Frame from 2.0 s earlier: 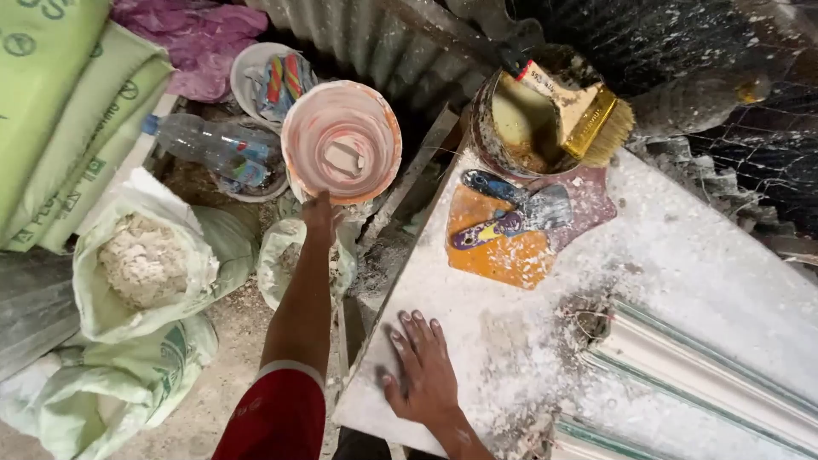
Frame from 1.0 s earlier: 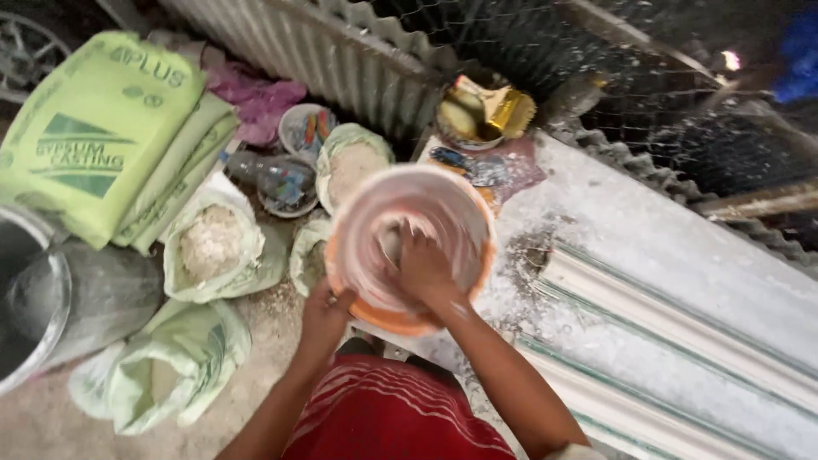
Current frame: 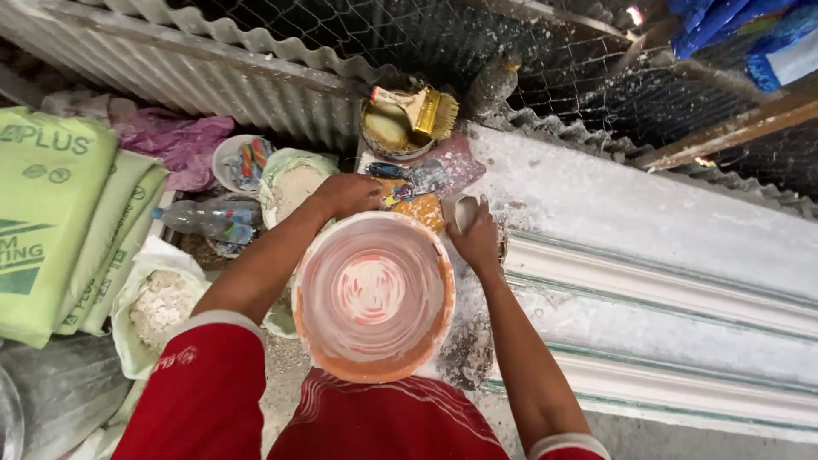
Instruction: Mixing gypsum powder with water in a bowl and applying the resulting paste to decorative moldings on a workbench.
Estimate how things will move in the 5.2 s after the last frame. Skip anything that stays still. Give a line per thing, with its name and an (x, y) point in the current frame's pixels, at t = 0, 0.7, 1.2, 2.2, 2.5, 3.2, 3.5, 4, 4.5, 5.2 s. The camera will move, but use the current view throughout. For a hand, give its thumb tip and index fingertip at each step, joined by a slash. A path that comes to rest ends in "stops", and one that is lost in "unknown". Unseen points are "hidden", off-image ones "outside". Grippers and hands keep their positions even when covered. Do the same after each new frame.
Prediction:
orange plastic bucket: (373, 296) (368, 277) (356, 277) (355, 300) (357, 296) (356, 295) (353, 295) (343, 306) (331, 308) (323, 311)
putty knife with purple and yellow handle: (406, 190) (294, 155) (308, 209) (328, 282) (341, 281) (368, 279) (313, 281) hidden hidden hidden
left hand: (387, 203)/(379, 196) (292, 206)/(275, 158) (367, 271)/(363, 261) (366, 258)/(369, 261) (370, 284)/(372, 283) (380, 291)/(381, 294) (353, 254)/(350, 257) (347, 298)/(348, 296) (317, 273)/(315, 279) (298, 301)/(295, 306)
right hand: (448, 224)/(483, 198) (424, 258)/(425, 223) (379, 228)/(361, 207) (369, 267)/(343, 240) (379, 261)/(355, 239) (368, 268)/(340, 246) (372, 259)/(342, 236) (344, 286)/(318, 264) (317, 279)/(293, 262) (306, 287)/(285, 272)

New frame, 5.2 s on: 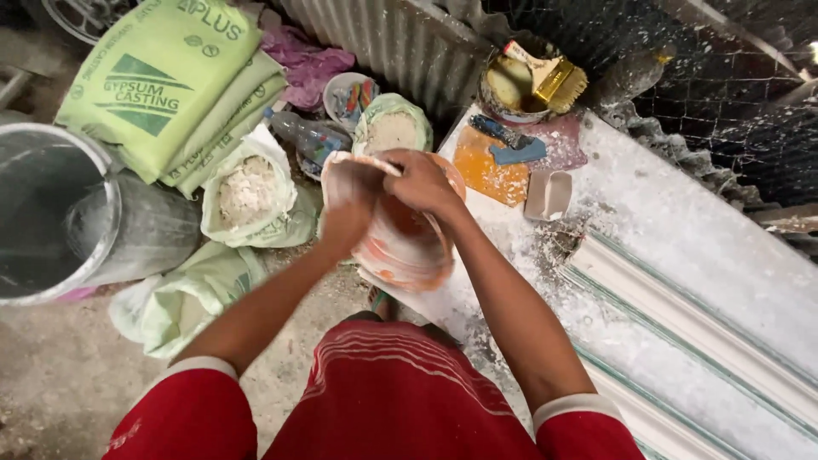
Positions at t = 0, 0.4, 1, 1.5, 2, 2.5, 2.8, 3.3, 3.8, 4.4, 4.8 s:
orange plastic bucket: (390, 220) (381, 220) (438, 233) (437, 228) (434, 229) (430, 209) (414, 233) (408, 229) (405, 232) (402, 222) (408, 226)
putty knife with purple and yellow handle: hidden hidden hidden hidden hidden (432, 201) (431, 191) (447, 206) (464, 223) (437, 253) hidden
left hand: (364, 215)/(359, 219) (392, 269)/(392, 261) (437, 300)/(436, 298) (397, 271)/(394, 276) (376, 203)/(382, 202) (427, 214)/(428, 211) (420, 207)/(426, 196) (431, 221)/(443, 212) (442, 217)/(444, 218) (414, 256)/(418, 257) (410, 254)/(402, 256)
right hand: (390, 183)/(375, 165) (376, 180)/(360, 163) (407, 204)/(394, 180) (392, 176)/(387, 160) (395, 175)/(386, 162) (470, 244)/(502, 208) (488, 193)/(482, 180) (485, 186)/(477, 187) (485, 193)/(478, 186) (480, 196)/(472, 189) (495, 199)/(486, 200)

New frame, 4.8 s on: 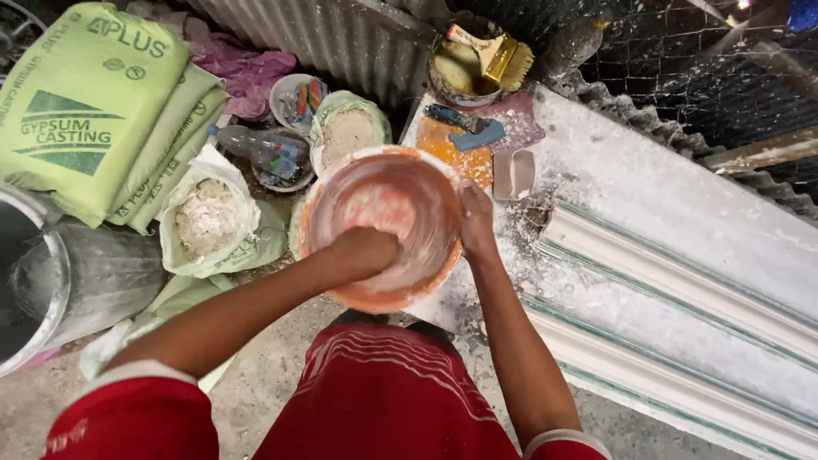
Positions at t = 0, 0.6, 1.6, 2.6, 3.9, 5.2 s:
orange plastic bucket: (381, 229) (390, 221) (386, 209) (445, 201) (426, 207) (426, 207)
long green-edged cornice mold: (684, 286) (684, 286) (684, 286) (684, 286) (779, 318) (762, 323)
left hand: (388, 258)/(381, 261) (380, 269)/(375, 263) (392, 217)/(382, 220) (544, 163)/(530, 162) (553, 217)/(532, 233) (602, 252)/(629, 248)
right hand: (463, 187)/(454, 190) (434, 269)/(451, 233) (443, 208)/(440, 168) (514, 248)/(507, 224) (752, 337)/(744, 343) (771, 330)/(755, 338)

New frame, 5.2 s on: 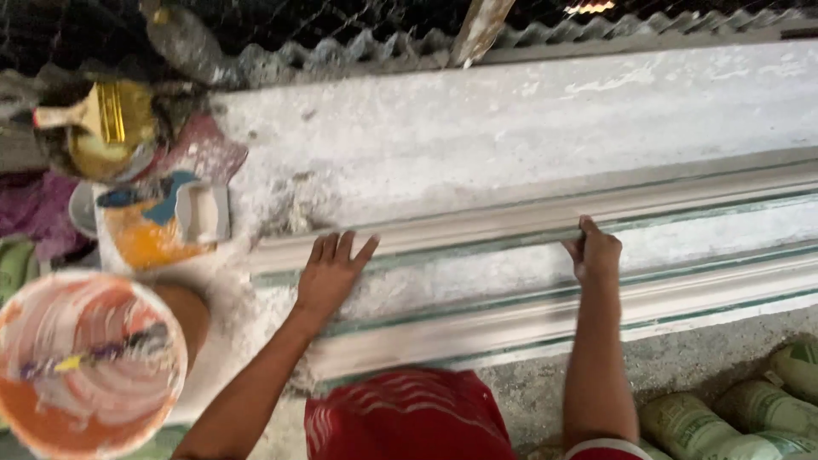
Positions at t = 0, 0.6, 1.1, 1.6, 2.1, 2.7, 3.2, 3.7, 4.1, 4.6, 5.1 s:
long green-edged cornice mold: (562, 222) (597, 227) (515, 208) (499, 188) (506, 193) (503, 170) stops
long green-edged cornice mold: (562, 313) (562, 313) (562, 313) (562, 313) (562, 313) (562, 313) (566, 327) (567, 345) (533, 381) (579, 360) (643, 318)
left hand: (351, 256)/(371, 238) (317, 282)/(349, 257) (321, 248)/(347, 222) (342, 202)/(353, 187) (339, 210)/(343, 192) (292, 377)/(293, 370) (312, 365)/(306, 377) (302, 385)/(281, 408) (242, 408)/(206, 402) (345, 372)/(372, 358) (358, 369)/(399, 342)
right hand: (586, 215)/(581, 228) (638, 222)/(626, 237) (647, 192)/(664, 182) (659, 143)/(660, 140) (627, 158)/(649, 157) (517, 346)/(529, 339) (490, 343)/(511, 344) (518, 346)/(504, 349) (457, 344)/(454, 367) (472, 352)/(466, 357) (695, 299)/(698, 315)

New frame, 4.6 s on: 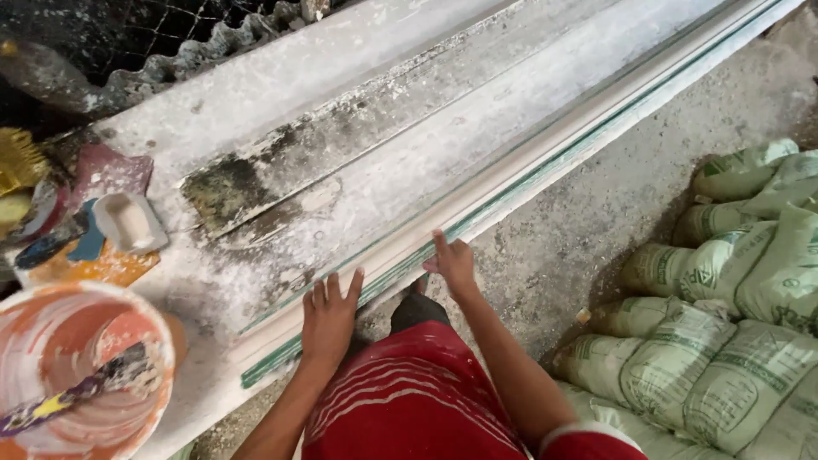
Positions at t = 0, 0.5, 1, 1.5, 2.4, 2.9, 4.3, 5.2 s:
orange plastic bucket: (77, 377) (77, 377) (77, 377) (77, 377) (77, 377) (63, 368) (61, 385) (84, 378)
putty knife with purple and yellow handle: (77, 392) (77, 392) (77, 392) (77, 392) (77, 392) (80, 374) (117, 339) outside
long green-edged cornice mold: (518, 179) (555, 138) (549, 152) (534, 106) (435, 162) (263, 284) stops
left hand: (338, 298)/(356, 271) (351, 299)/(376, 257) (323, 320)/(347, 287) (340, 246)/(346, 236) (321, 244)/(310, 237) (105, 356)/(111, 352) (101, 359)/(112, 339) (12, 391)/(20, 379)
right hand: (441, 234)/(441, 249) (590, 116)/(602, 134) (573, 142)/(584, 155) (546, 103)/(561, 97) (474, 74)/(475, 65) (109, 282)/(102, 241) (124, 331)/(99, 292) (102, 283)/(117, 271)

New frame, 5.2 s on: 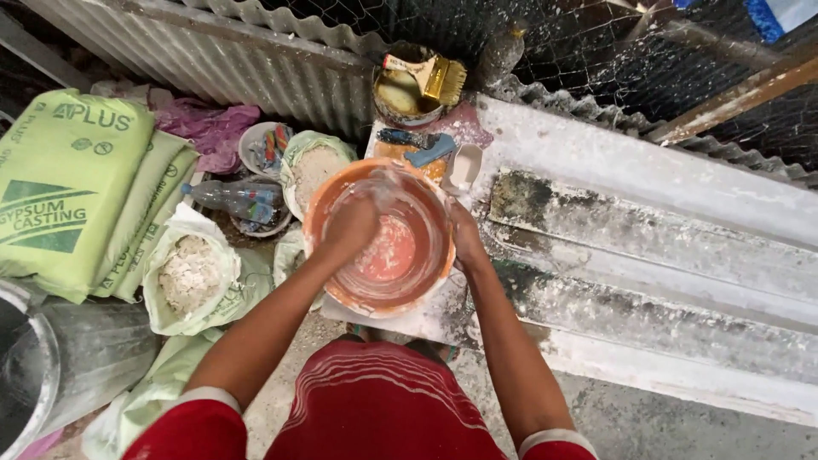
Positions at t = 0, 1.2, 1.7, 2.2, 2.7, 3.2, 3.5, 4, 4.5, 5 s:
orange plastic bucket: (380, 238) (379, 237) (383, 236) (382, 221) (382, 223) (385, 227) (385, 231) (376, 232) (377, 230) (374, 239)
putty knife with purple and yellow handle: (376, 195) (348, 222) (354, 219) (352, 233) (341, 195) (354, 182) (372, 215) (371, 232) (371, 246) hidden
left hand: (396, 222)/(391, 216) (334, 245)/(335, 242) (322, 219)/(326, 221) (340, 228)/(338, 235) (326, 219)/(328, 211) (328, 209)/(331, 209) (352, 209)/(356, 213) (346, 195)/(344, 203) (346, 252)/(345, 253) (350, 260)/(354, 257)
right hand: (448, 198)/(442, 193) (423, 213)/(425, 193) (382, 176)/(368, 162) (378, 163)/(369, 155) (391, 164)/(383, 155) (389, 168)/(384, 160) (387, 172)/(379, 160) (365, 177)/(359, 166) (385, 177)/(368, 159) (374, 183)/(371, 173)

